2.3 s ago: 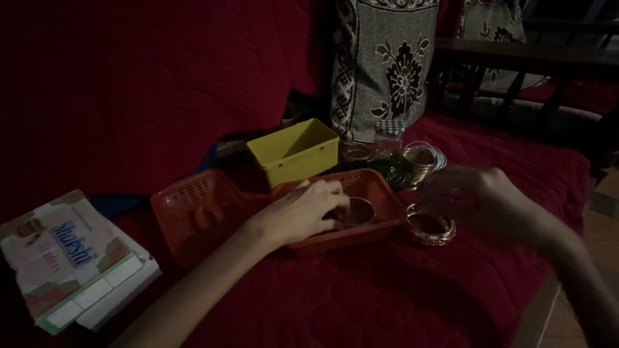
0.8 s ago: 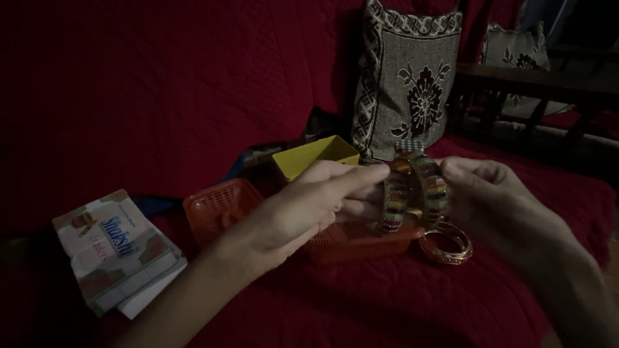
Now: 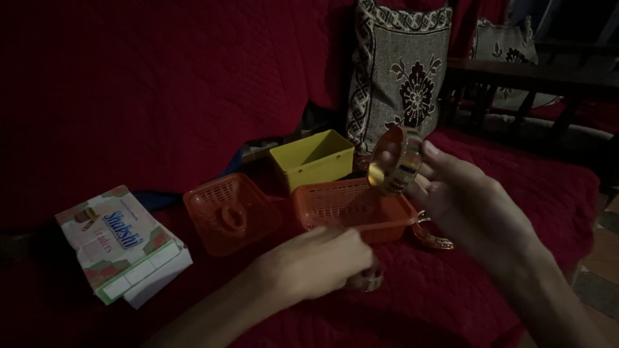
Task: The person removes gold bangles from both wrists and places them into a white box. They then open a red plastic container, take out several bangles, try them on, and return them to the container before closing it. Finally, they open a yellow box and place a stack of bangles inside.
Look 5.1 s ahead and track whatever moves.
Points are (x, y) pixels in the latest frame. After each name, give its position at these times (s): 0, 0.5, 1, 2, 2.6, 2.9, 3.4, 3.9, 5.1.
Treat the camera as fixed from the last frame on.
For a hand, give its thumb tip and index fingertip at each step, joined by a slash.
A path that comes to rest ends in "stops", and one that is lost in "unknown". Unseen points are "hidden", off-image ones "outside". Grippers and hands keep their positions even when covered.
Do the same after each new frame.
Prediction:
wide multicolored bangle: (397, 160) (382, 154) (360, 133) (337, 172) (386, 173) (397, 174) (394, 179) (412, 196) (449, 223)
wide multicolored bangle: (364, 275) (348, 273) (348, 273) (348, 273) (348, 273) (348, 273) (348, 273) (358, 273) (321, 151)
left hand: (346, 274)/(350, 277) (373, 157)/(373, 165) (327, 129)/(355, 128) (315, 148)/(333, 169) (310, 177)/(313, 176) (315, 185)/(315, 179) (378, 266)/(366, 256) (361, 295)/(340, 286) (329, 157)/(359, 128)
right hand: (426, 152)/(398, 151) (405, 150)/(367, 130) (348, 77)/(377, 32) (275, 111)/(286, 147) (293, 165)/(309, 162) (321, 172)/(324, 169) (327, 181)/(317, 178) (327, 188)/(333, 187) (334, 176)/(325, 152)

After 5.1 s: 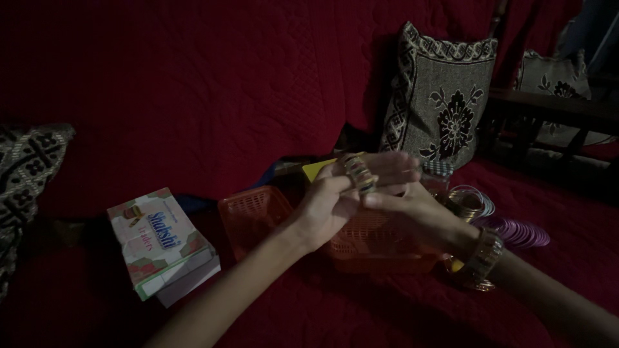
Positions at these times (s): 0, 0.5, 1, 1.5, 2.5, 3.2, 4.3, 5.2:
wide multicolored bangle: (483, 257) (502, 261) (501, 250) (488, 267) (420, 259) (427, 279) (453, 275) (459, 290)
wide multicolored bangle: (358, 174) (367, 165) (352, 173) (329, 199) (335, 217) (334, 207) (331, 223) (368, 210)
left hand: (365, 180)/(397, 155) (392, 158)/(401, 109) (408, 155)/(393, 111) (416, 191)/(418, 187) (461, 238)/(476, 226) (433, 247)/(416, 211) (439, 197)/(445, 205) (452, 247)/(437, 216)
right hand: (368, 199)/(359, 174) (384, 188)/(372, 176) (369, 185)/(364, 181) (347, 229)/(324, 224) (330, 275)/(343, 258) (343, 291)/(332, 286) (353, 293)/(312, 263) (350, 272)/(343, 265)

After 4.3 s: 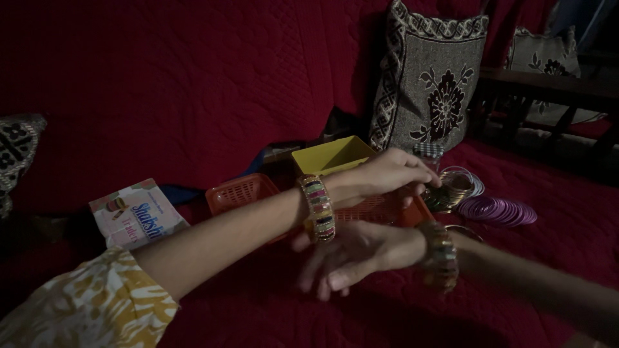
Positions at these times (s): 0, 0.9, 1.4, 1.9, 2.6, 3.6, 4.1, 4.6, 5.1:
wide multicolored bangle: (439, 257) (446, 272) (430, 272) (450, 248) (441, 232) (443, 219) (385, 182) (403, 181) (414, 261)
wide multicolored bangle: (317, 208) (354, 193) (350, 204) (356, 230) (325, 221) (316, 212) (285, 209) (300, 258) (276, 290)
red plastic basket: (372, 213) (372, 213) (372, 213) (372, 213) (372, 213) (372, 213) (372, 213) (376, 215) (399, 284)
left hand: (428, 178)/(434, 186) (441, 229)/(426, 197) (428, 202)/(422, 195) (459, 293)/(459, 226) (444, 280)/(429, 203) (434, 265)/(452, 210) (386, 190)/(397, 163) (344, 246)/(357, 239) (362, 329)/(371, 315)
right hand: (336, 279)/(296, 249) (336, 257)/(329, 251) (338, 297)/(339, 290) (386, 287)/(378, 274) (423, 265)/(405, 240) (442, 254)/(416, 233) (403, 225)/(390, 199) (436, 201)/(424, 186) (451, 270)/(427, 270)

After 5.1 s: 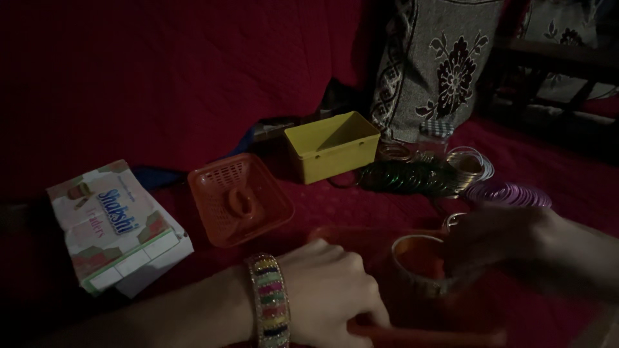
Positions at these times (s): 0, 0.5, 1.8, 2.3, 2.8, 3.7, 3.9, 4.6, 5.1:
wide multicolored bangle: (424, 264) (419, 283) (420, 302) stops
wide multicolored bangle: (270, 302) (263, 262) (345, 260) (391, 257) (411, 235) (356, 304) (358, 308) (351, 309) (355, 303)
red plastic basket: (406, 288) (397, 298) stops
left hand: outside/(378, 328) (372, 257)/(356, 264) (420, 282)/(411, 274) (389, 287)/(386, 286) (378, 268)/(389, 268) (336, 288)/(342, 283) (334, 288)/(332, 298) (324, 311)/(336, 318) (391, 287)/(393, 267)
right hand: (468, 278)/(442, 278) (463, 301)/(435, 304) (344, 332)/(319, 211) (394, 319)/(356, 219) (421, 299)/(376, 195) (388, 323)/(369, 302) (392, 328)/(385, 321) (387, 325)/(369, 325) (458, 229)/(454, 206)

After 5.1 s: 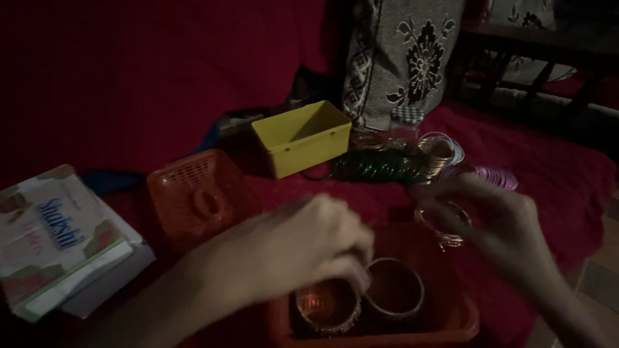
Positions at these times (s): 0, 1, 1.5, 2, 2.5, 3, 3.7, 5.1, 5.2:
red plastic basket lid: (204, 198) (204, 198) (204, 198) (204, 198) (204, 198) (199, 203) (185, 135) (304, 219) (305, 221)
small stack of gold bangles: (445, 223) (440, 204) (412, 220) (388, 243) (398, 267) (382, 267) (288, 272) stops
left hand: (363, 281)/(365, 260) (421, 234)/(403, 213) (338, 218)/(358, 205) (362, 286)/(369, 259) (260, 207)/(251, 200) (262, 238)/(230, 226) (171, 85)/(166, 75) (241, 201)/(212, 234) (231, 206)/(192, 241)
right hand: (429, 215)/(425, 192) (452, 245)/(447, 216) (473, 211)/(450, 221) (433, 268)/(420, 253) (436, 303)/(415, 278) (402, 336)/(378, 308) (279, 293)/(269, 249) (340, 268)/(331, 178) (345, 267)/(335, 182)

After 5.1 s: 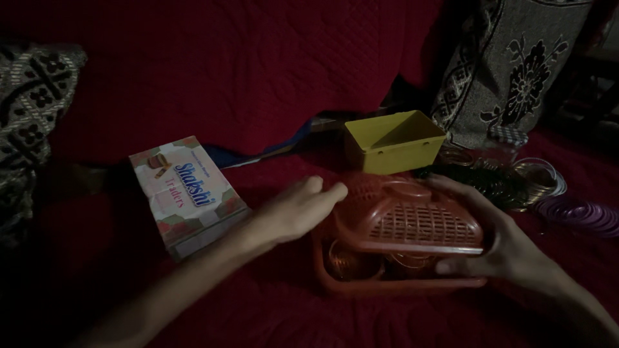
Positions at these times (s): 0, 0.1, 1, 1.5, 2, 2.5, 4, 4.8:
red plastic basket: (399, 266) (399, 266) (392, 274) (394, 274) (415, 231) (403, 203) (300, 164) (254, 195)
red plastic basket lid: (408, 214) (410, 215) (392, 239) (394, 240) (421, 192) (408, 166) (304, 118) (241, 168)
white printed cardboard box: (189, 194) (189, 194) (189, 194) (189, 194) (189, 194) (189, 194) (189, 194) (200, 201)
left hand: (342, 188)/(314, 213) (336, 190)/(299, 215) (315, 217)/(316, 194) (319, 222)/(322, 202) (347, 274)/(390, 169) (359, 246)/(355, 155) (272, 162)/(279, 76) (199, 159)/(174, 174)
right hand: (436, 268)/(431, 180) (439, 269)/(433, 185) (413, 300)/(414, 204) (420, 298)/(398, 230) (436, 232)/(428, 179) (431, 257)/(452, 169) (416, 175)/(384, 125) (295, 184)/(312, 159)

